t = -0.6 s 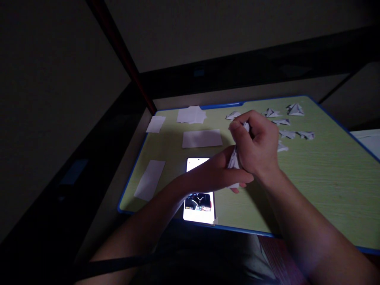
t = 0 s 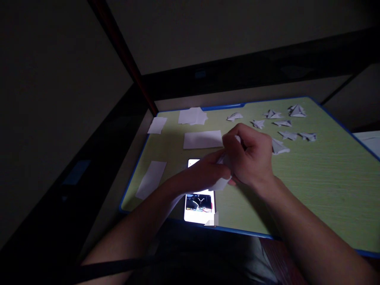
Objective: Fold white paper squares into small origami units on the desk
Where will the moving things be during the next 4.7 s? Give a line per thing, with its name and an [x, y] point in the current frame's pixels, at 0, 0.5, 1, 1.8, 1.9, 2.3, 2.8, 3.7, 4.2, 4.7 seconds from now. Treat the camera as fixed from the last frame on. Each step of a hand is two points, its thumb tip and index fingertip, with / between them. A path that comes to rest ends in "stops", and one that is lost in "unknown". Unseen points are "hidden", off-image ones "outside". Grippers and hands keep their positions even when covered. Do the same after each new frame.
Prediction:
stack of white paper squares: [223, 170] [196, 153] [187, 156] [181, 155] [181, 155] [179, 148] [185, 150] [186, 148] [185, 150] [182, 150]
small bunch of white paper squares: hidden hidden hidden hidden hidden [220, 141] [230, 143] [220, 155] [307, 141] [234, 167]
right hand: [222, 136]/[227, 149] [209, 141]/[204, 142] [196, 142]/[195, 140] [191, 147]/[200, 153] [192, 148]/[200, 151] [228, 133]/[235, 132] [235, 139]/[238, 138] [225, 151]/[232, 149] [297, 138]/[307, 141] [234, 158]/[237, 158]

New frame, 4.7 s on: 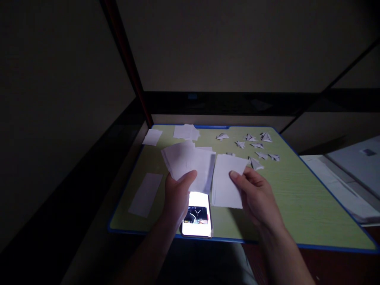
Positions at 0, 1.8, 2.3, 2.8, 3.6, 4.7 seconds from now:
stack of white paper squares: [184, 164] [192, 170] [182, 172] [189, 170] [177, 172] [182, 168]
small bunch of white paper squares: [230, 180] [228, 179] [269, 179] [225, 191] [252, 200] [226, 182]
white paper strip: [205, 169] hidden [232, 189] [232, 189] [232, 189] hidden
white paper strip: hidden hidden [201, 178] [212, 166] [235, 198] hidden
left hand: [198, 172]/[188, 161] [202, 176]/[198, 172] [192, 181]/[186, 174] [204, 186]/[197, 177] [187, 175]/[188, 170] [198, 180]/[193, 174]
right hand: [231, 173]/[232, 173] [232, 171]/[239, 180] [269, 174]/[275, 176] [222, 181]/[222, 180] [246, 190]/[249, 193] [224, 172]/[229, 174]

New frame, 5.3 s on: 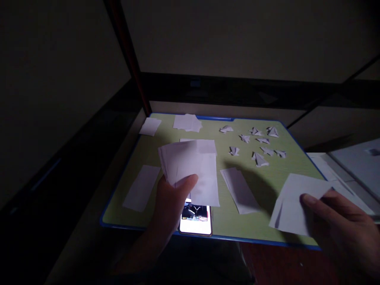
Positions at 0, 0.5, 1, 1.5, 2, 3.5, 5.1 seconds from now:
stack of white paper squares: [183, 164] [191, 165] [174, 165] [177, 167] [193, 169] [164, 168] [190, 148]
small bunch of white paper squares: [299, 204] [244, 228] [264, 222] [246, 207] [228, 192] [304, 205] [215, 151]
white paper strip: [207, 179] [217, 181] [239, 187] [239, 187] hidden hidden hidden
white paper strip: hidden hidden hidden hidden [208, 195] [239, 193] [239, 193]
left hand: [199, 176]/[188, 169] [208, 180]/[197, 172] [193, 173]/[187, 166] [196, 176]/[192, 169] [209, 185]/[200, 171] [178, 169]/[178, 167] [199, 155]/[198, 154]
right hand: [299, 197]/[306, 200] [241, 205]/[241, 208] [250, 201]/[248, 202] unknown

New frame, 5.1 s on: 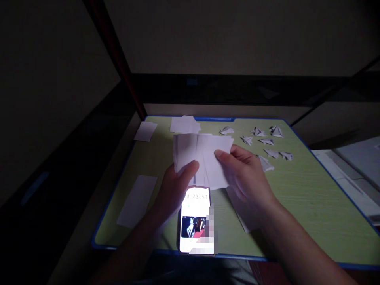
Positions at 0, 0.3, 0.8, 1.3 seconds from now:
stack of white paper squares: [188, 156] [190, 137] [185, 142] [190, 145]
small bunch of white paper squares: [216, 161] [237, 138] [243, 141] [239, 148]
left hand: [198, 164]/[197, 162] [192, 140]/[195, 138] [190, 144]/[188, 139] [194, 148]/[194, 145]
right hand: [217, 150]/[220, 152] [240, 132]/[239, 129] [243, 135]/[251, 134] [234, 140]/[232, 139]

